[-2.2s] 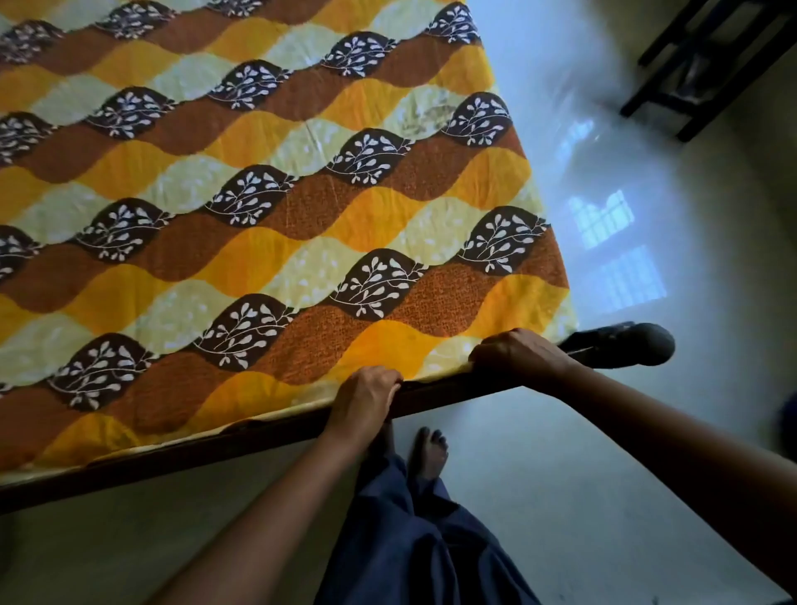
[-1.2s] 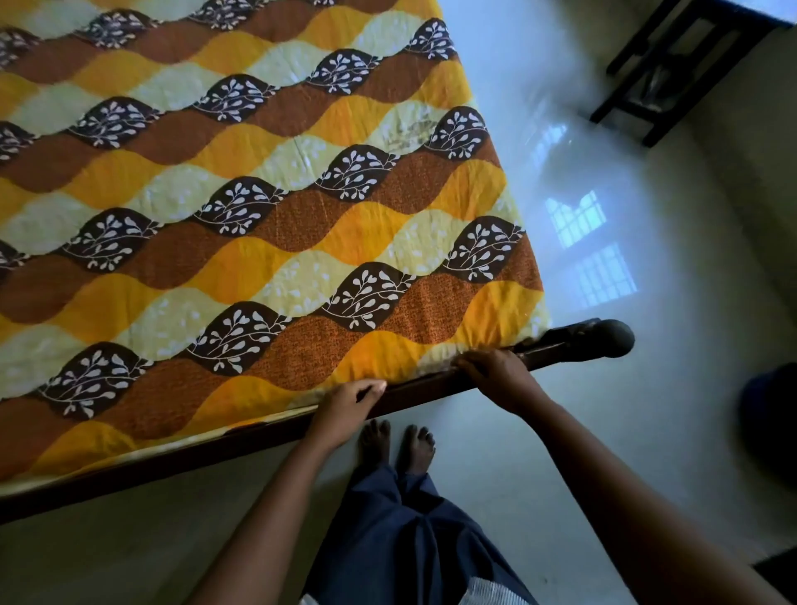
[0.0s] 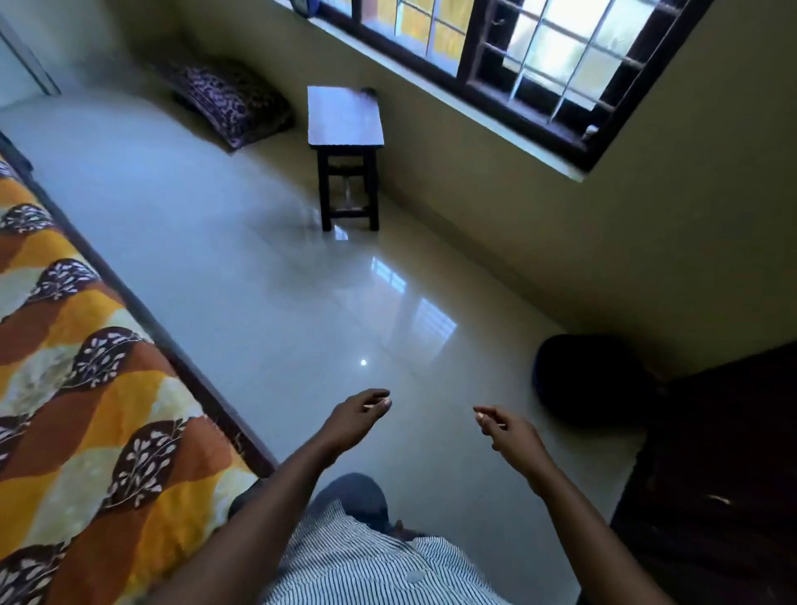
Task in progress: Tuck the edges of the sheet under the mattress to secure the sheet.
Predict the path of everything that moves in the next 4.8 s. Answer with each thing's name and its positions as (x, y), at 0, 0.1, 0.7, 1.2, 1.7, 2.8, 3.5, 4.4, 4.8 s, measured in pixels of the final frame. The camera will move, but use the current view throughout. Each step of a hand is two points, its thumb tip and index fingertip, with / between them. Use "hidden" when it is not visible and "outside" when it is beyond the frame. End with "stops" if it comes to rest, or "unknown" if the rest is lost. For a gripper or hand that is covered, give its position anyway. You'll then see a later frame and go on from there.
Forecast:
left hand: (387, 395)/(389, 387) (376, 369)/(377, 362) (234, 262)/(234, 268) (92, 214)/(88, 237) outside outside outside outside outside
right hand: (475, 410)/(469, 404) (465, 373)/(459, 368) (317, 211)/(318, 211) (139, 150)/(134, 154) outside outside outside outside outside

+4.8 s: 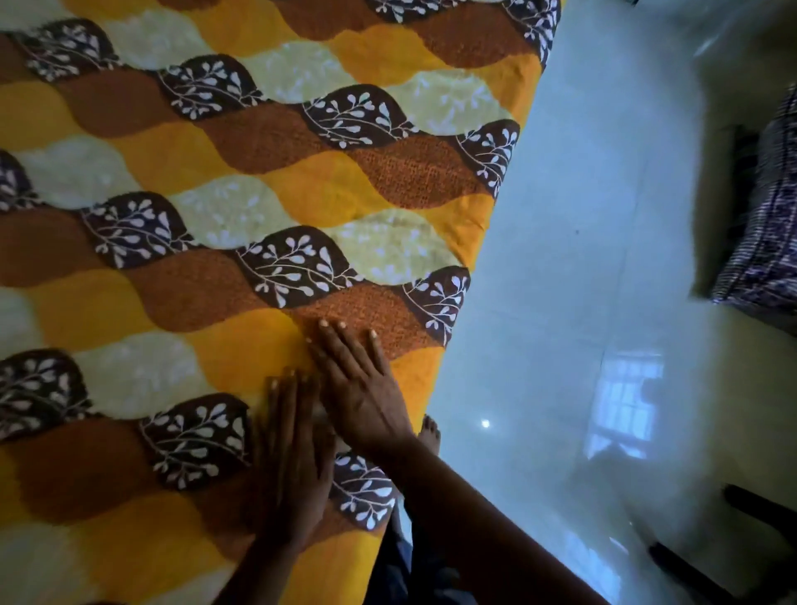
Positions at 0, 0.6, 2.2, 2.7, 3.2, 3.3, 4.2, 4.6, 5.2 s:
orange and brown patterned bed sheet: (230, 274) (230, 274) (230, 274) (230, 274) (230, 274) (230, 274) outside outside outside
left hand: (328, 427)/(303, 385) (333, 480)/(323, 441) unknown
right hand: (328, 379)/(320, 338) (465, 446)/(474, 405) unknown

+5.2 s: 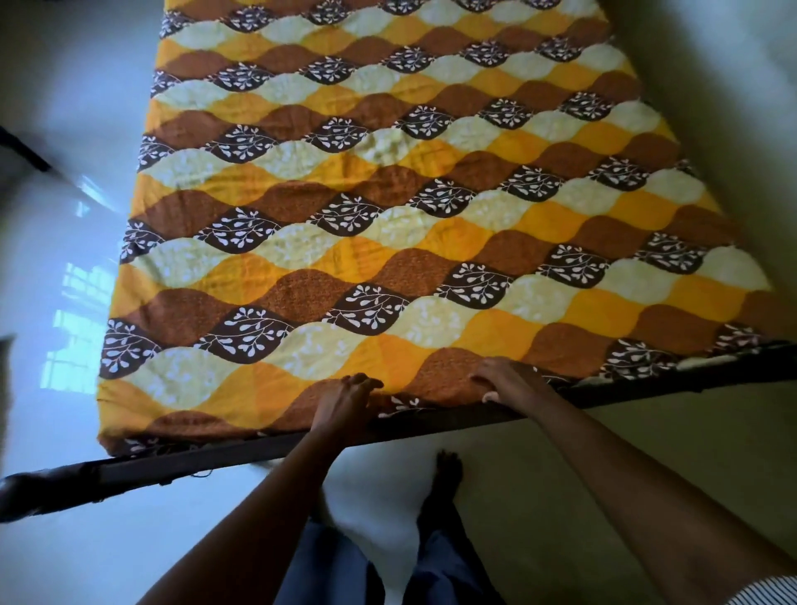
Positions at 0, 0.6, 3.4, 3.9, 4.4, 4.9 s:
orange and brown patterned bed sheet: (405, 225) (427, 217) (482, 220) stops
left hand: (382, 400)/(385, 381) (386, 406)/(385, 406) unknown
right hand: (488, 396)/(472, 373) (494, 392)/(485, 395) unknown

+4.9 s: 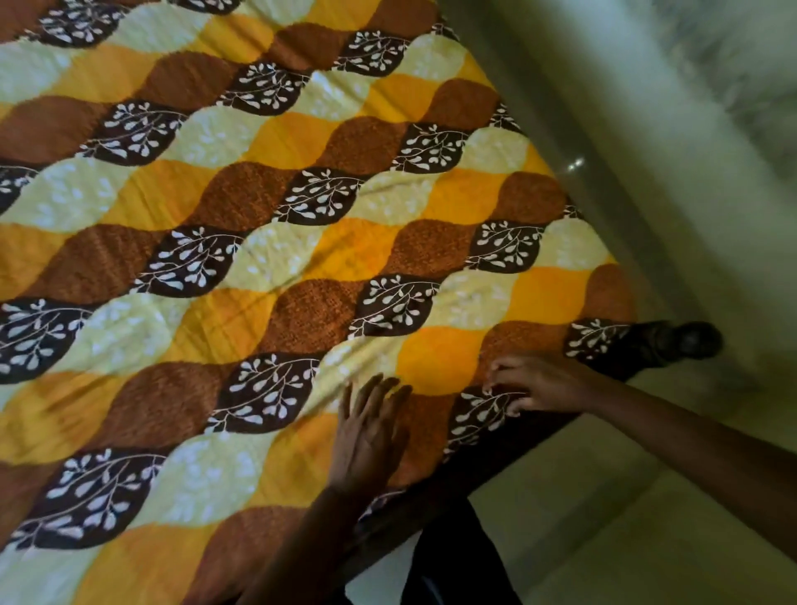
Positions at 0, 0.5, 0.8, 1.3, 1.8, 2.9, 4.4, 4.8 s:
orange and brown patterned bed sheet: (274, 287) (295, 276) (292, 283) (304, 291) (324, 287) (325, 255) stops
left hand: (402, 419)/(404, 390) (468, 446)/(460, 439) (456, 431)/(453, 438) (483, 433)/(475, 426) (556, 394)/(561, 379) (478, 247)/(442, 225) (537, 228)/(509, 203) (544, 255)/(514, 234)
right hand: (505, 407)/(481, 383) (523, 403)/(515, 400) (519, 405)/(503, 402) (541, 396)/(522, 394) (595, 347)/(591, 353) (447, 180)/(440, 151) (548, 199)/(553, 185) (604, 256)/(595, 257)

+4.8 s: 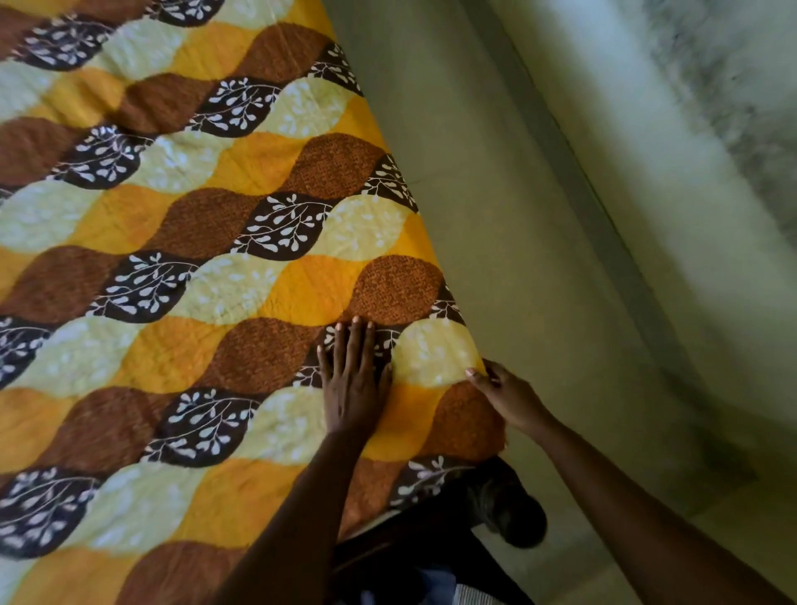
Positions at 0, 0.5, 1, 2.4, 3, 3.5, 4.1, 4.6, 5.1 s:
left hand: (388, 362)/(368, 328) (354, 571)/(351, 541) (502, 436)/(482, 403) outside outside outside outside outside outside
right hand: (466, 368)/(474, 357) (574, 495)/(559, 470) (694, 352)/(677, 344) outside outside outside outside outside outside

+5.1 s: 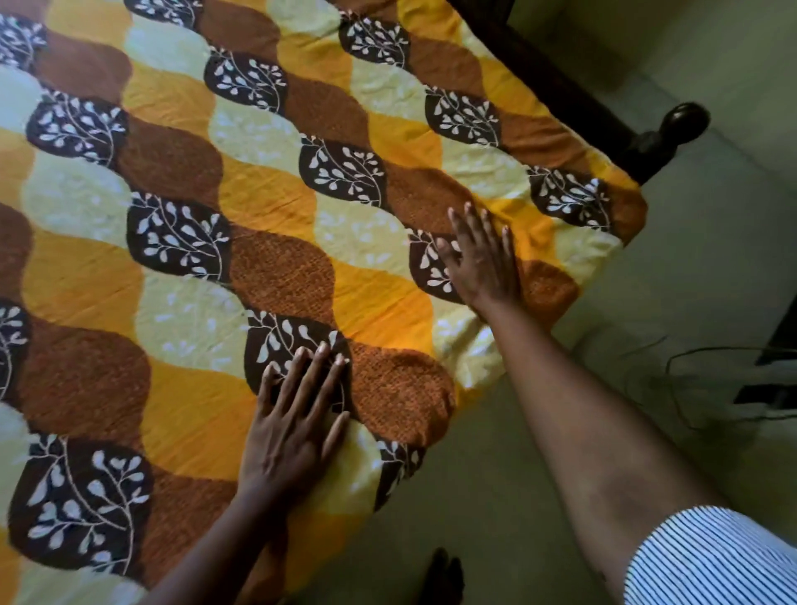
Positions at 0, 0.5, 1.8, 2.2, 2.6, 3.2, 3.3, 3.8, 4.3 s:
orange and brown patterned bed sheet: (255, 274) (255, 274) (433, 169) (448, 151) (443, 154) (416, 124) (421, 133) (419, 85) (381, 125)
left hand: (345, 408)/(333, 358) (462, 238)/(457, 224) (592, 161)/(592, 156) (612, 197)/(623, 191) (514, 96)/(514, 95) (502, 65)/(506, 67) (498, 68)/(504, 72) (550, 109)/(545, 114) (491, 191)/(461, 178)
right hand: (451, 244)/(463, 212) (600, 207)/(594, 198) (634, 191)/(638, 187) (657, 214)/(651, 210) (584, 134)/(581, 134) (559, 90)/(555, 98) (557, 95)/(551, 105) (555, 138)/(562, 133) (513, 165)/(505, 140)

